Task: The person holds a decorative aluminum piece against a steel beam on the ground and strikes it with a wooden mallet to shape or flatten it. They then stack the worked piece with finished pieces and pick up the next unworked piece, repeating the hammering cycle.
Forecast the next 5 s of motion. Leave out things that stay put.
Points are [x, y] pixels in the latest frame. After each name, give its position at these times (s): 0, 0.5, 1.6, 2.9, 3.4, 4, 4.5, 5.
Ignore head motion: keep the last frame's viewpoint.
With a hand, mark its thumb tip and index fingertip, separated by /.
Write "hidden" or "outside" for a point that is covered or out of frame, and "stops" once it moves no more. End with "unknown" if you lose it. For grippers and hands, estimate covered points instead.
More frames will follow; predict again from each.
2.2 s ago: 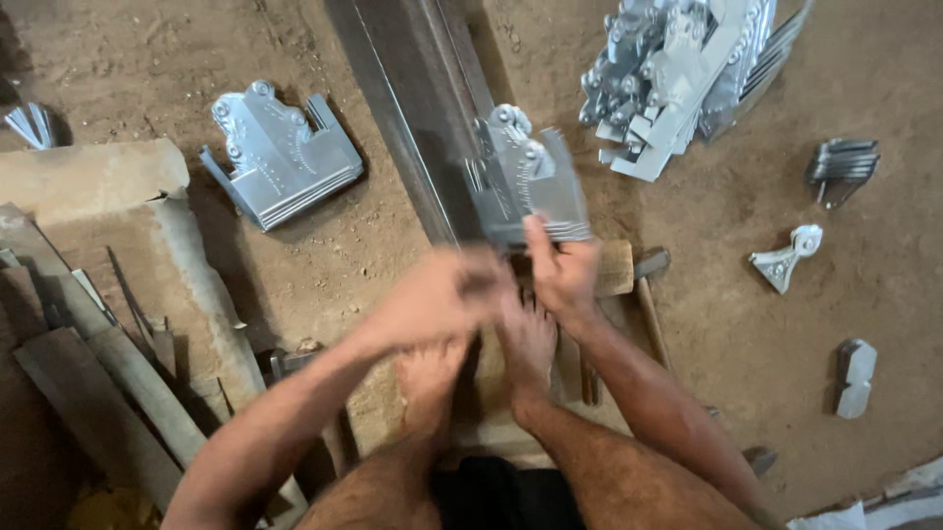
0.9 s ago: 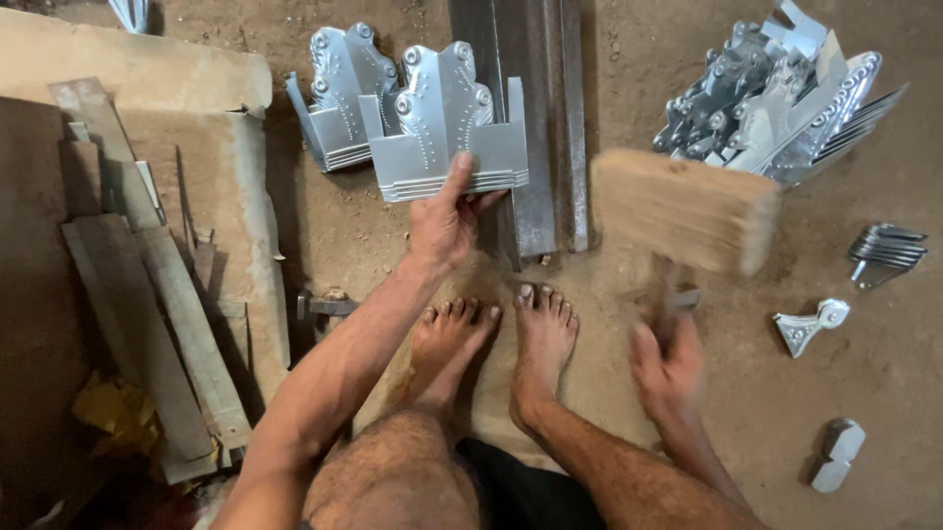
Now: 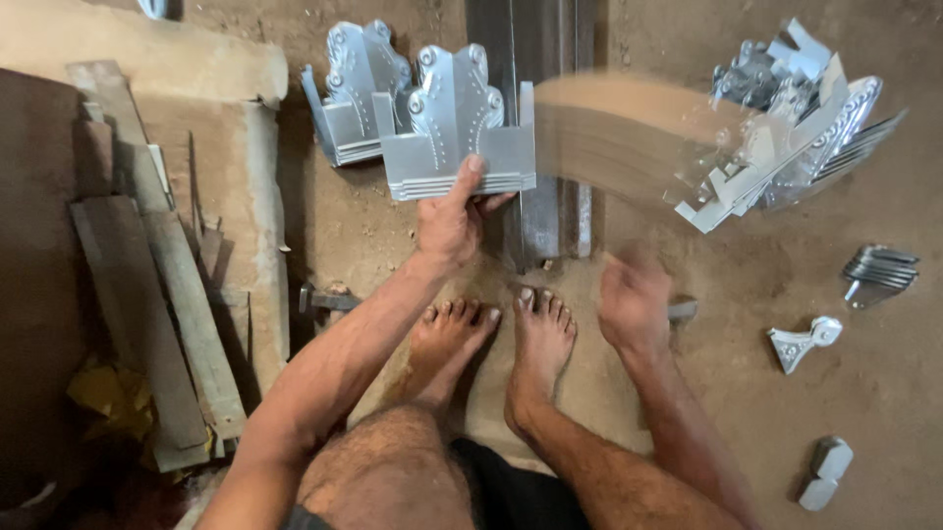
wooden mallet: [626, 155] [728, 108] [743, 149] [696, 160] [872, 358] [679, 176] [662, 308] [662, 308]
stack of embossed aluminum plates: [458, 132] [455, 131] [460, 123] [469, 196] [472, 197] [469, 197] [357, 101] [385, 110]
left hand: [473, 164]/[482, 153] [471, 162]/[475, 151] [474, 150]/[473, 132] [474, 172]/[513, 131] [475, 173]/[509, 137] [466, 177]/[498, 139] [361, 140]/[345, 121] [511, 179]/[506, 188]
right hand: [630, 275]/[631, 263] [644, 269]/[633, 272] [658, 263]/[643, 277] [652, 289]/[638, 296] [729, 331]/[694, 314] [635, 285]/[621, 310] [658, 321]/[682, 319] [716, 167]/[793, 162]

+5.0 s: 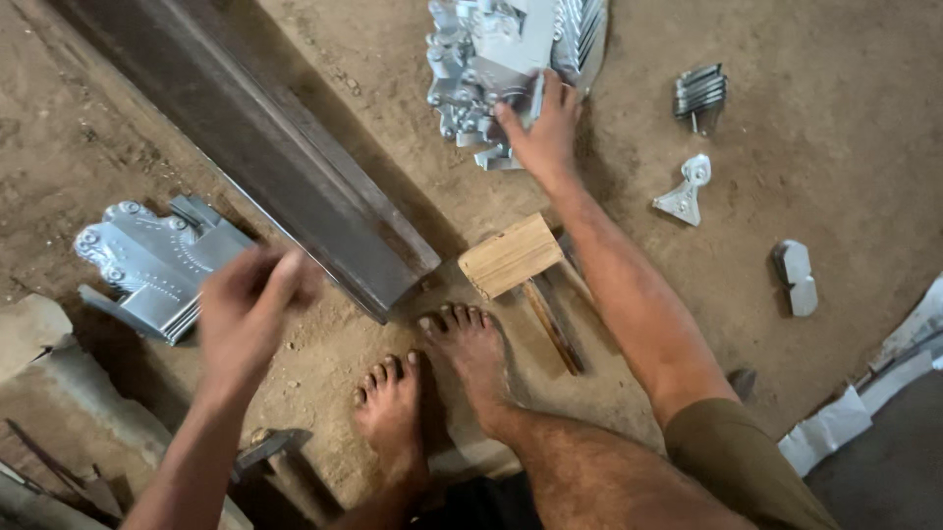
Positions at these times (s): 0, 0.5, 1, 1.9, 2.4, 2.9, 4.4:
wooden mallet: [517, 268] [517, 268] [517, 268] [517, 268] [517, 268] [517, 268] [538, 232]
stack of embossed aluminum plates: [508, 56] [490, 65] [461, 119] [406, 223] [401, 229] [403, 237] [225, 252]
left hand: [293, 259]/[303, 265] [475, 118]/[440, 72] [425, 130]/[415, 113] [368, 241]/[324, 120] [369, 246]/[327, 136] [369, 248]/[341, 178] [253, 270]/[247, 257]
right hand: [496, 106]/[547, 59] [484, 109]/[530, 68] [480, 132]/[509, 99] [421, 258]/[426, 244] [417, 269]/[422, 260] [426, 278]/[429, 265] [552, 313]/[565, 281]

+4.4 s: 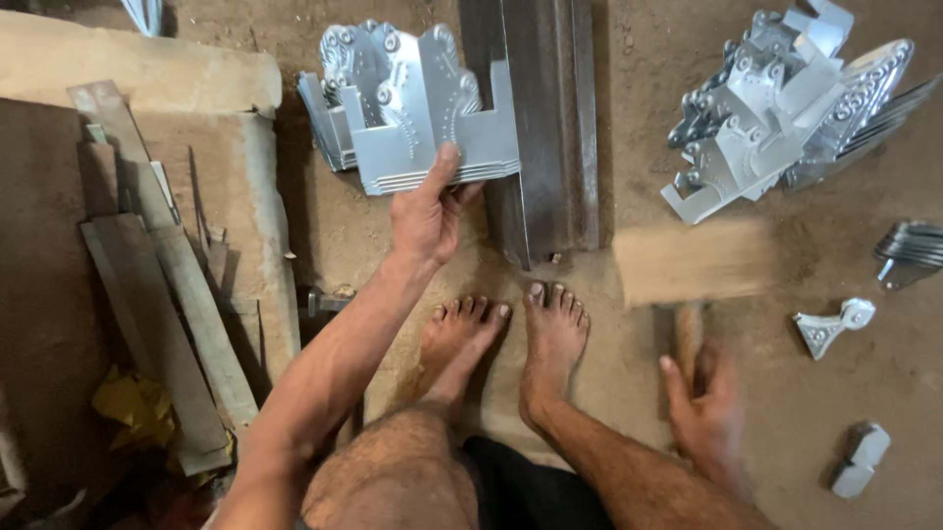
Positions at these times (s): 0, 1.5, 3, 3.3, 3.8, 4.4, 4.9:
wooden mallet: [693, 280] [680, 111] [663, 124] [640, 118] [711, 112] [804, 211] [666, 165]
stack of embossed aluminum plates: [435, 124] [451, 132] [472, 173] stops
left hand: [449, 155]/[444, 140] [472, 158]/[473, 143] [477, 144]/[502, 100] [477, 143]/[512, 98] [470, 140]/[503, 101] [472, 145]/[507, 103] [461, 143]/[484, 104]
right hand: [657, 356]/[684, 336] [654, 259]/[661, 241] [655, 234]/[626, 254] [652, 246]/[632, 270] [666, 254]/[652, 263] [637, 280]/[634, 281] [643, 268]/[621, 300]

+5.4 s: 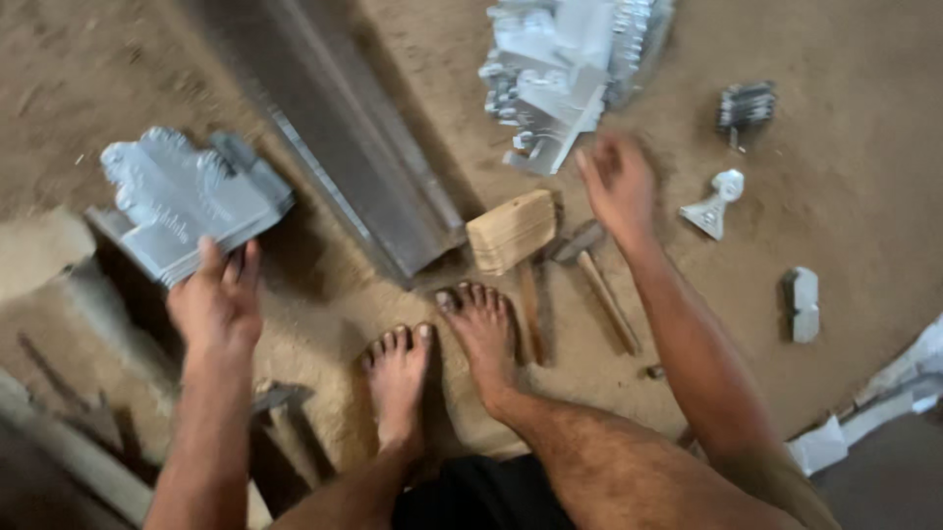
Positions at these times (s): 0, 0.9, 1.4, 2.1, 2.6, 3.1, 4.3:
stack of embossed aluminum plates: hidden [524, 74] [521, 73] [436, 194] [441, 199] [379, 140] [419, 193]
small bunch of aluminum plates: hidden hidden hidden hidden [498, 209] [497, 210] [538, 93]
left hand: [205, 241]/[187, 225] [504, 102]/outside [500, 85]/[462, 6] [390, 208]/[387, 115] [395, 204]/[399, 135] [334, 137]/[330, 107] [376, 182]/[378, 147]
right hand: [580, 163]/[596, 150] [518, 103]/[569, 80] [520, 110]/[535, 90] [453, 249]/[463, 217] [474, 240]/[482, 222] [510, 233]/[513, 220] [501, 215]/[504, 170]

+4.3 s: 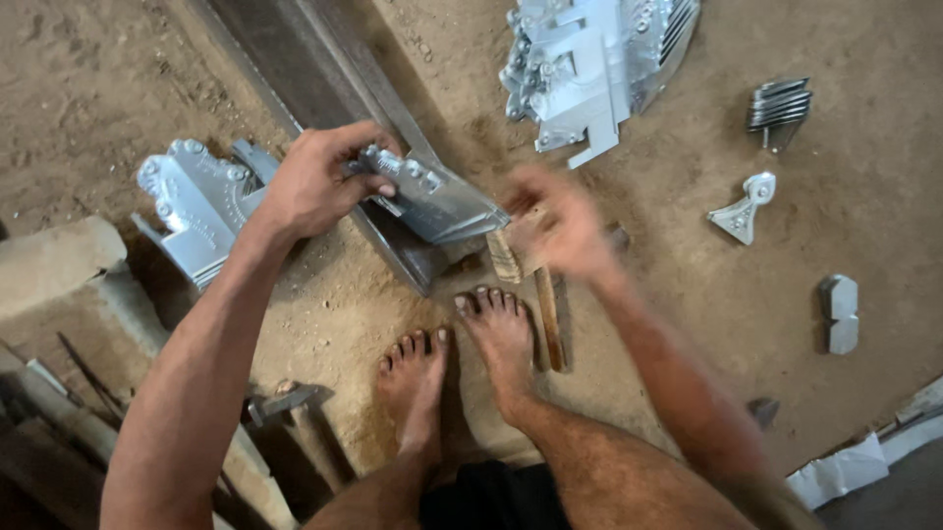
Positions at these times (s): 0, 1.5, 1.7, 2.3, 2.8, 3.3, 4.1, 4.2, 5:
wooden mallet: [522, 262] [554, 235] [567, 178] [490, 91] [650, 59] [772, 222] [542, 115] [513, 119] [489, 153]
stack of embossed aluminum plates: [435, 199] [258, 207] [279, 200] [286, 198] [285, 198] [284, 197] [354, 226] [342, 243] [328, 243]
left hand: [392, 188]/[394, 153] [304, 214]/[296, 202] [315, 218]/[319, 200] [325, 212]/[333, 197] [324, 209]/[329, 196] [322, 209]/[327, 198] [333, 264]/[328, 217] [339, 224]/[338, 198] [320, 215]/[332, 163]
right hand: [518, 220]/[522, 175] [567, 304]/[581, 276] [558, 284]/[571, 246] [542, 224]/[536, 218] [589, 206]/[568, 207] [531, 266]/[544, 267] [569, 220]/[560, 241] [558, 220]/[547, 245] [523, 254]/[540, 251]

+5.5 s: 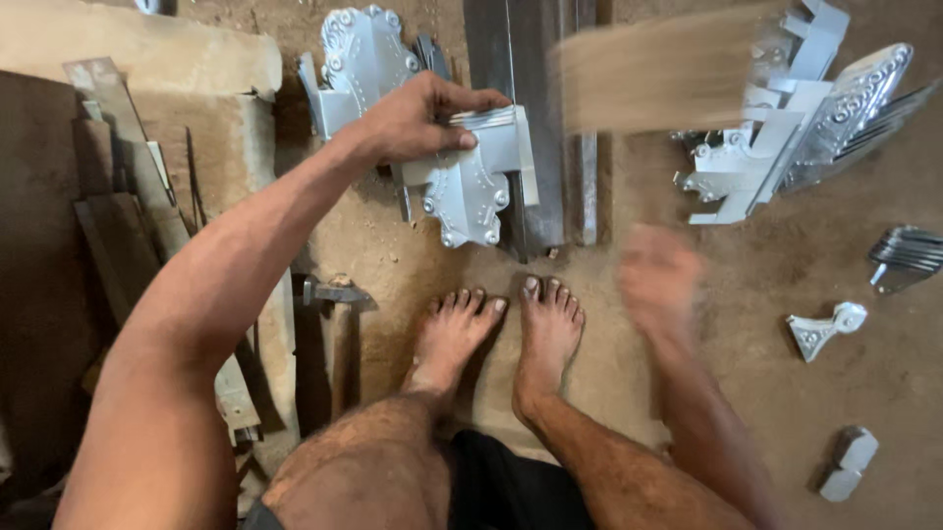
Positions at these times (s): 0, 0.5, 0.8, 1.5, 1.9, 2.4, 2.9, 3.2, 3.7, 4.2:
wooden mallet: [660, 91] [679, 211] [647, 268] stops
stack of embossed aluminum plates: [471, 172] [480, 158] [364, 88] [379, 89] stops
stack of embossed aluminum plates: hidden hidden hidden [729, 115] [727, 122] [744, 113] [721, 119] [729, 124] [730, 123] [593, 174]
left hand: [473, 145]/[508, 101] [457, 139]/[474, 107] [365, 129]/[349, 106] [527, 172]/[526, 173] [673, 128]/[683, 47] [756, 73]/[738, 26] [739, 62]/[717, 34] [749, 49]/[734, 57] [718, 90]/[722, 68] [580, 164]/[607, 64]
right hand: [661, 245]/[645, 251] [641, 305]/[624, 329] [680, 291]/[684, 307] [696, 147]/[771, 148] [703, 132]/[780, 129] [705, 117]/[773, 113] [689, 131]/[757, 130] [725, 129]/[748, 125] [731, 143]/[799, 138] [550, 225]/[568, 201]

